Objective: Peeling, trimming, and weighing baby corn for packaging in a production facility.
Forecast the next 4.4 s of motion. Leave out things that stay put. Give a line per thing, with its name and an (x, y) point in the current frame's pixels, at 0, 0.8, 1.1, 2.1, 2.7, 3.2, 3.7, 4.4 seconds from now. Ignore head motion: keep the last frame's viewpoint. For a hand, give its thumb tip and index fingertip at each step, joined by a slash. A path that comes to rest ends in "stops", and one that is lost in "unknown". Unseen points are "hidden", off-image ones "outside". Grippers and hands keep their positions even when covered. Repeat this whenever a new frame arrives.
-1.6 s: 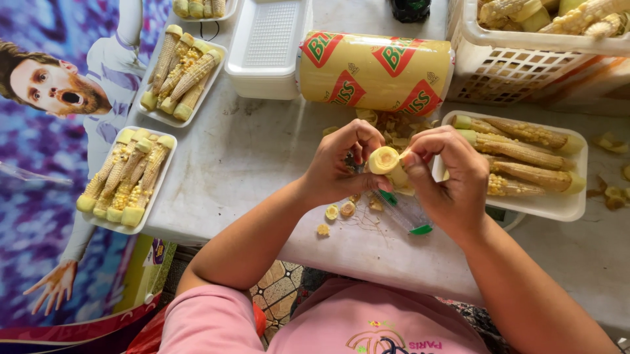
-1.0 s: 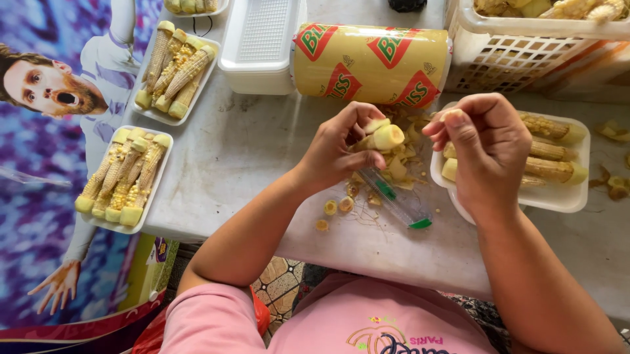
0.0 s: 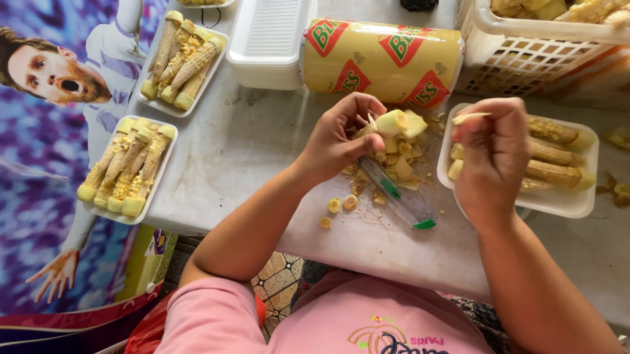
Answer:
small baby corn cob: (379, 128) (371, 129) (364, 127) (368, 161) (555, 122) (550, 137) stops
left hand: (384, 141)/(380, 117) (362, 106)/(382, 115) (348, 96)/(379, 110) (368, 129)/(391, 109) (401, 157)/(411, 138) (400, 155)/(410, 150) (396, 151)/(408, 154) (396, 151)/(406, 154)
right hand: (466, 117)/(465, 121) (435, 127)/(442, 130) (421, 129)/(442, 115) (398, 139)/(383, 128) (578, 138)/(584, 118) (568, 149)/(579, 121) outside outside

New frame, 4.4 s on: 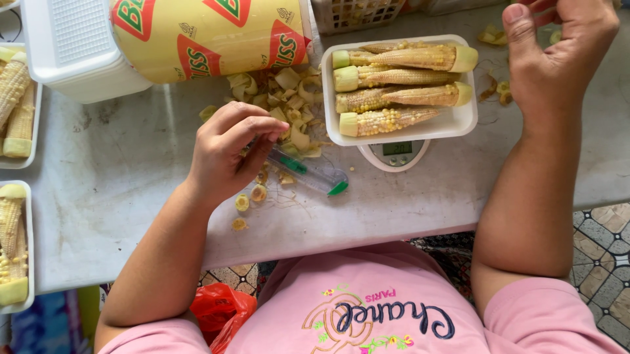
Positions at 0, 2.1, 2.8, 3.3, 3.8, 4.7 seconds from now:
long bumpy baby corn cob: hidden hidden outside outside (246, 140) (236, 130)
right hand: (510, 1)/(514, 3) outside outside outside (218, 127)/(206, 88) (297, 116)/(304, 127)

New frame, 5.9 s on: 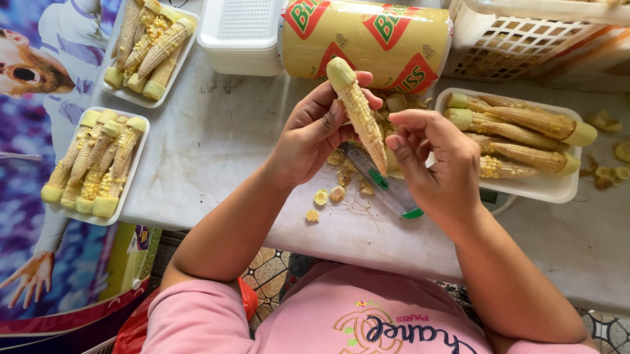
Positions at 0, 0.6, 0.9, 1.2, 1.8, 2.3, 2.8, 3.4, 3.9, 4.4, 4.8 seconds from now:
long bumpy baby corn cob: (358, 114) (364, 113) (365, 116) (346, 104) (352, 117) (347, 92) (357, 95) (354, 101) (365, 112) (374, 117) (368, 111)
left hand: (342, 108)/(366, 78) (353, 114)/(367, 87) (346, 108)/(365, 80) (327, 96)/(347, 60) (337, 110)/(363, 75) (324, 93)/(328, 50) (326, 88)/(343, 59) (318, 89)/(341, 72) (333, 108)/(357, 85) (342, 114)/(363, 88) (334, 110)/(353, 82)
right hand: (393, 135)/(395, 122) (388, 133)/(391, 129) (414, 125)/(414, 132) (407, 127)/(399, 109) (382, 141)/(381, 139) (382, 141)/(386, 113) (406, 125)/(413, 126) (415, 119)/(415, 130) (422, 117)/(413, 111) (428, 113)/(425, 126) (389, 141)/(412, 116)

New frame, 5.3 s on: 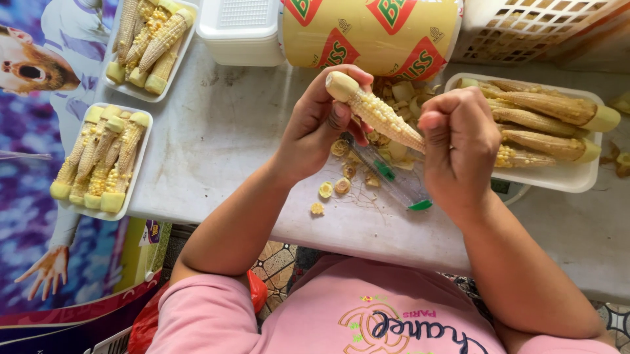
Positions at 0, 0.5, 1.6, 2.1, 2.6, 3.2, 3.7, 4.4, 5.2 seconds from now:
long bumpy baby corn cob: (377, 113) (362, 92) (362, 86) (364, 78) (371, 88) (356, 99) (314, 85) (357, 107) (366, 108)
clear and green utility knife: (390, 174) (390, 174) (390, 174) (390, 174) (390, 174) (390, 174) (363, 158) (406, 142) (389, 126)
left hand: (344, 107)/(368, 83) (323, 86)/(341, 64) (321, 72)/(343, 60) (319, 71)/(339, 59) (335, 88)/(350, 51) (355, 96)/(347, 79) (312, 64)/(332, 44) (366, 102)/(381, 100) (376, 112)/(383, 96)
right hand: (434, 110)/(427, 123) (442, 99)/(425, 103) (414, 114)/(418, 111) (457, 86)/(435, 101) (436, 98)/(418, 91) (423, 109)/(435, 100) (381, 183)/(382, 156) (416, 129)/(417, 102) (392, 132)/(388, 82)

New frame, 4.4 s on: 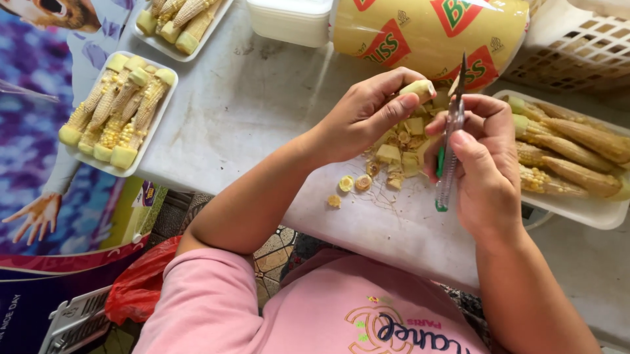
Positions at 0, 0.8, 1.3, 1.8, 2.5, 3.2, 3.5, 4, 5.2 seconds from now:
long bumpy baby corn cob: (402, 103) (411, 106) (416, 109) (415, 115) (416, 113) (382, 89) (396, 92) (408, 114) (401, 88)
clear and green utility knife: (450, 148) (426, 130) (425, 127) (425, 127) (424, 129) (419, 162) (395, 150) (403, 180) (403, 180)
left hand: (415, 99)/(426, 100) (422, 111)/(430, 96) (426, 117)/(428, 90) (426, 123)/(429, 94) (424, 119)/(434, 96) (382, 74)/(405, 87) (403, 86)/(414, 77) (429, 138)/(423, 94) (404, 92)/(410, 73)
right hand: (457, 137)/(460, 110) (433, 135)/(437, 83) (435, 134)/(434, 92) (434, 132)/(432, 104) (428, 131)/(429, 105) (427, 129)/(430, 98) (402, 139)/(436, 88) (426, 127)/(437, 126) (463, 107)/(489, 119)

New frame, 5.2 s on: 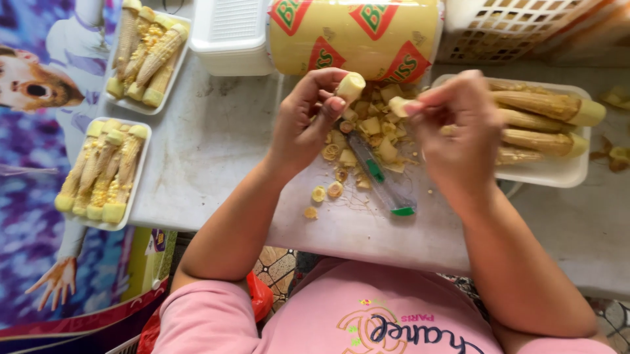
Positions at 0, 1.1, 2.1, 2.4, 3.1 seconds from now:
long bumpy baby corn cob: (341, 97) (557, 154) (525, 166) (521, 161) (519, 163)
left hand: (342, 101)/(347, 81) (334, 108)/(334, 94) (414, 159)/(414, 151) (415, 151)/(411, 143) (419, 136)/(426, 120)
right hand: (403, 102)/(426, 108) (612, 161)/(623, 157) (564, 178)/(578, 169) (558, 178)/(575, 157) (555, 176)/(561, 160)

